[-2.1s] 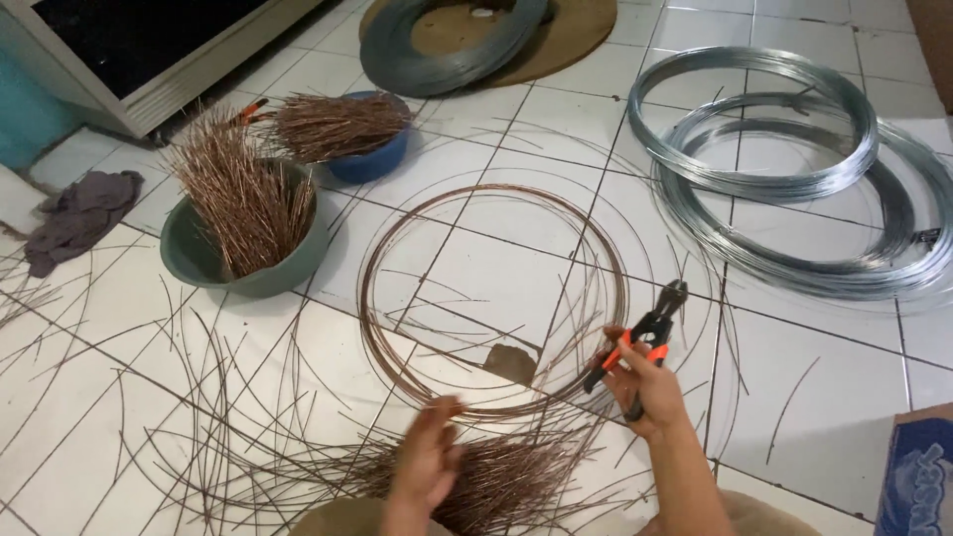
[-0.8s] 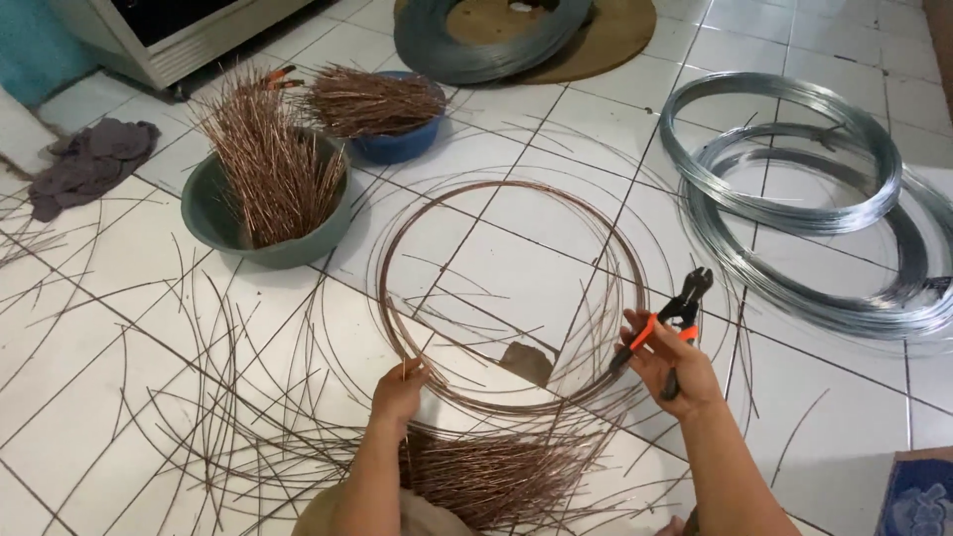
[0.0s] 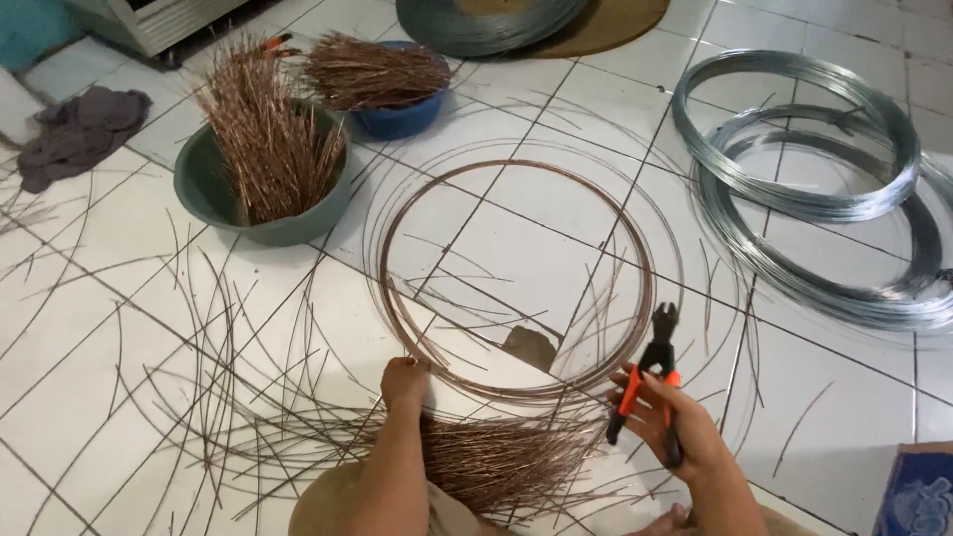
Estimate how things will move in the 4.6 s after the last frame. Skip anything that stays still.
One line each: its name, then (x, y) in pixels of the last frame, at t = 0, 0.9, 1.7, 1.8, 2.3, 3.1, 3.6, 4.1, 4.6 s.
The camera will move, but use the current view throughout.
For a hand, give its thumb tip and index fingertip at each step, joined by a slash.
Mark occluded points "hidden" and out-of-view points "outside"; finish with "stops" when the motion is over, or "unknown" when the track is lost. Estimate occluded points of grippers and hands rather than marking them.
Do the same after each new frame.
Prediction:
black wire cutters with orange handles: (655, 368) (663, 372) (642, 395) (650, 393) (756, 334) (707, 415) (768, 394) (762, 364) (769, 397)
long thin copper wire strand: hidden hidden hidden hidden hidden (663, 381) (646, 426) (593, 408) (628, 411)
left hand: (424, 362)/(413, 366) (427, 355)/(434, 371) (592, 407)/(594, 414) (596, 402)/(598, 415) (494, 389)/(486, 359) (644, 397)/(640, 401) (629, 450)/(629, 414) (574, 417)/(562, 433) (611, 428)/(592, 435)
right hand: (654, 379)/(627, 368) (671, 389)/(638, 373) (625, 416)/(615, 392) (631, 415)/(624, 386) (745, 355)/(717, 331) (693, 417)/(660, 400) (751, 391)/(734, 376) (746, 368)/(725, 344) (749, 402)/(730, 380)

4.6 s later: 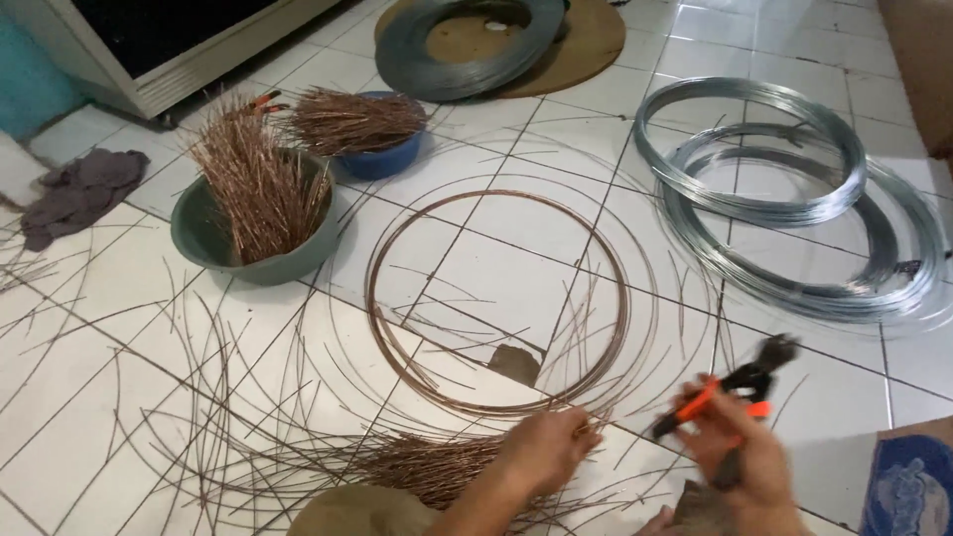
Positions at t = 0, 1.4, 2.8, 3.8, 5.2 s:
black wire cutters with orange handles: (739, 392) (795, 382) (680, 458) (570, 432) (503, 427)
long thin copper wire strand: (610, 418) (563, 404) (558, 396) (552, 376) (624, 332)
left hand: (595, 436)/(580, 445) (522, 408)/(531, 406) (525, 383)/(531, 386) (519, 387)/(522, 393) (604, 348)/(605, 354)
right hand: (721, 398)/(703, 380) (788, 377)/(768, 360) (683, 497)/(678, 458) (557, 452)/(568, 467) (526, 481)/(527, 489)

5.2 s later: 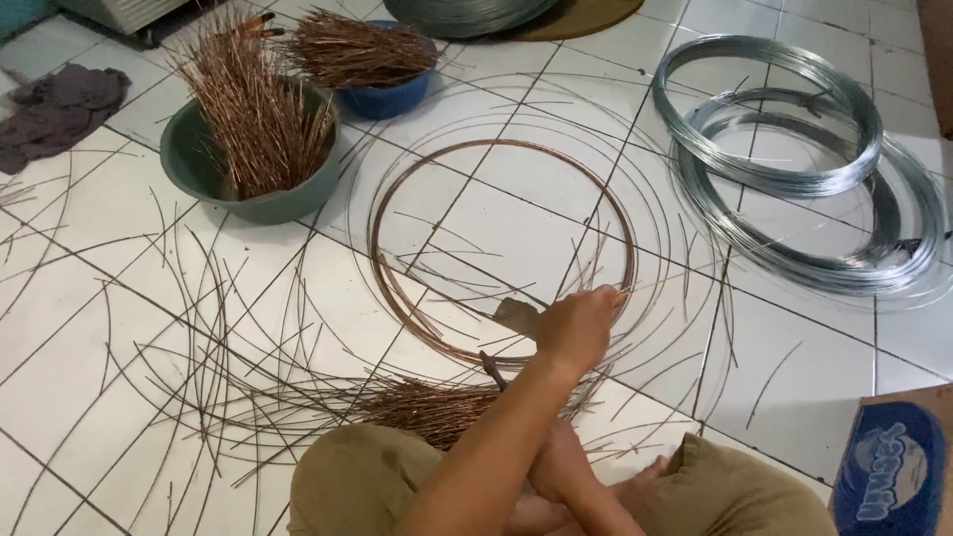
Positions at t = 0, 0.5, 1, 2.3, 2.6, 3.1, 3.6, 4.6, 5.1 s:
black wire cutters with orange handles: (496, 377) (521, 443) (570, 414) (497, 421) (495, 425) (501, 432) (546, 424) (551, 413) (518, 427)
long thin copper wire strand: (631, 289) (599, 302) (562, 321) (596, 316) (591, 301) (583, 303) (568, 298) (545, 349) (594, 289)
left hand: (610, 303)/(609, 310) (586, 311)/(585, 328) (543, 324)/(534, 344) (578, 302)/(586, 320) (579, 294)/(586, 313) (573, 303)/(576, 326) (558, 301)/(556, 328) (528, 316)/(535, 334) (585, 288)/(594, 307)
right hand: (516, 428)/(515, 436) (520, 454)/(521, 444) (560, 428)/(559, 425) (508, 457)/(509, 438) (510, 463)/(512, 445) (525, 463)/(515, 458) (557, 452)/(565, 438) (547, 440)/(548, 434) (531, 467)/(533, 442)

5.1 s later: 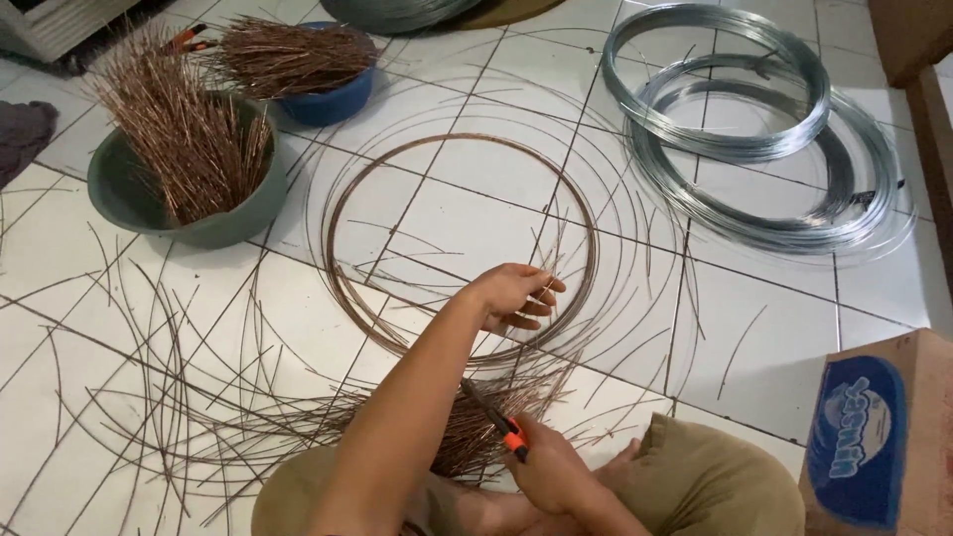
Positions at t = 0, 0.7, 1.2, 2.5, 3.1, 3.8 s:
black wire cutters with orange handles: (497, 420) (505, 436) (542, 390) (504, 407) (490, 420) (498, 422)
long thin copper wire strand: (557, 274) (566, 275) (507, 337) (515, 300) (553, 274) (555, 272)
left hand: (547, 273)/(560, 292) (558, 278)/(558, 307) (480, 343)/(482, 361) (498, 303)/(508, 310) (542, 275)/(555, 293) (549, 276)/(550, 302)
right hand: (513, 458)/(514, 432) (516, 458)/(530, 468) (536, 419)/(540, 404) (509, 443)/(511, 421) (508, 456)/(506, 433) (504, 458)/(514, 454)

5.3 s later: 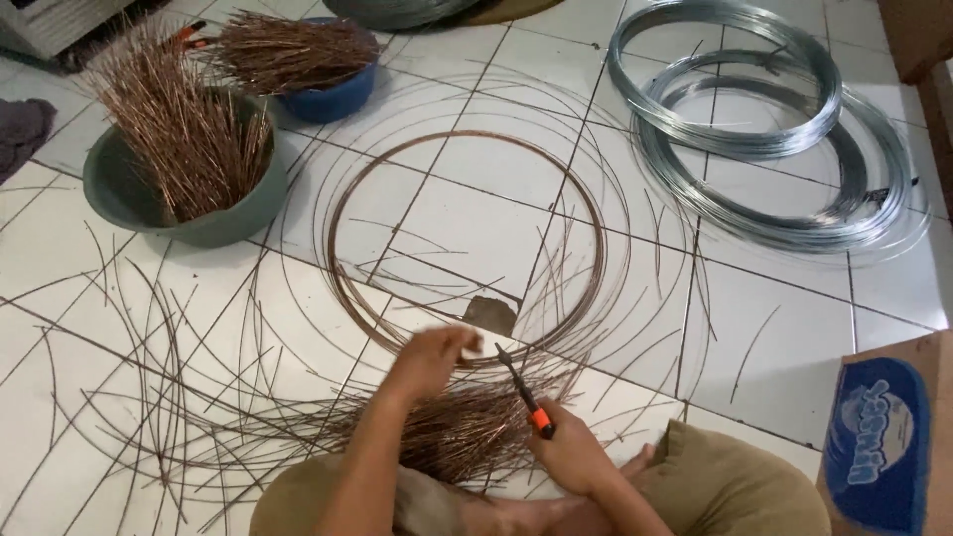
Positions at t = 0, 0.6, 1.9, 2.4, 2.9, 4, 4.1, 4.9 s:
black wire cutters with orange handles: (529, 399) (497, 422) (543, 403) (538, 408) (506, 410) (498, 431) (499, 435) (538, 404)
long thin copper wire strand: (499, 348) (553, 267) (513, 358) (509, 369) (512, 296) (565, 267) (567, 270) (513, 351)
left hand: (468, 331)/(480, 350) (544, 267)/(557, 284) (486, 367)/(490, 393) (488, 376)/(491, 402) (488, 295)/(500, 304) (554, 276)/(560, 298) (556, 278)/(558, 305) (473, 365)/(485, 382)
right hand: (533, 440)/(532, 430) (522, 457)/(517, 446) (538, 435)/(542, 431) (537, 444)/(537, 441) (517, 449)/(516, 426) (501, 460)/(512, 469) (503, 462)/(515, 469) (541, 437)/(548, 414)

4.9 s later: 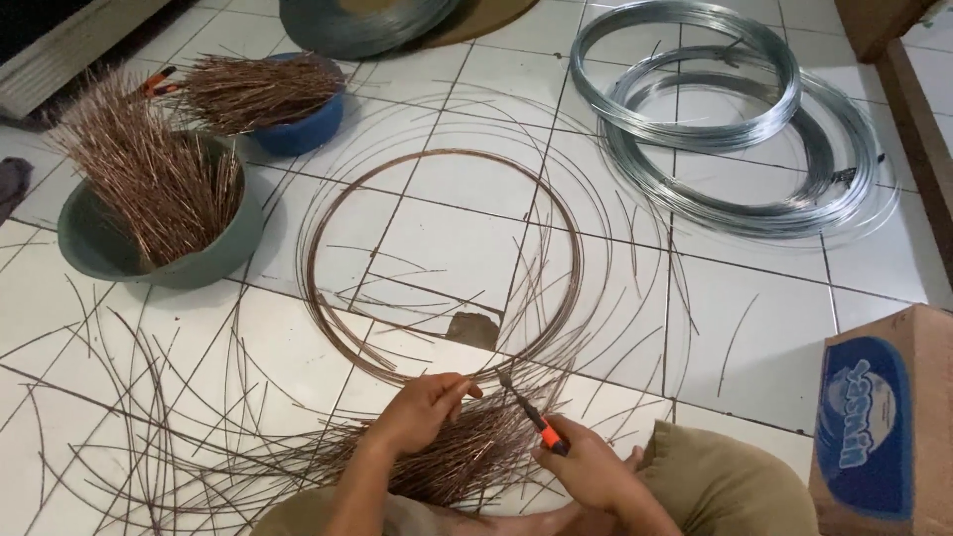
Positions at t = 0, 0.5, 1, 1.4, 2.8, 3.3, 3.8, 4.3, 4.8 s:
black wire cutters with orange handles: (535, 417) (529, 420) (517, 417) (497, 437) (520, 438) (527, 404) (517, 360) (519, 377) (529, 376)
long thin copper wire strand: (503, 366) (503, 368) (511, 308) (501, 236) (522, 281) (487, 283) (469, 259) (496, 252) (509, 244)
left hand: (465, 385)/(479, 400) (472, 391)/(484, 409) (456, 341)/(469, 349) (498, 293)/(517, 299) (500, 330)/(504, 349) (439, 375)/(448, 385) (437, 348)/(450, 359) (460, 351)/(473, 369) (473, 345)/(485, 363)
right hand: (539, 451)/(546, 427) (531, 455)/(533, 449) (529, 458)/(524, 444) (523, 477)/(515, 463) (528, 448)/(540, 447) (550, 442)/(563, 448) (530, 388)/(528, 389) (540, 403)/(536, 400) (535, 398)/(531, 377)

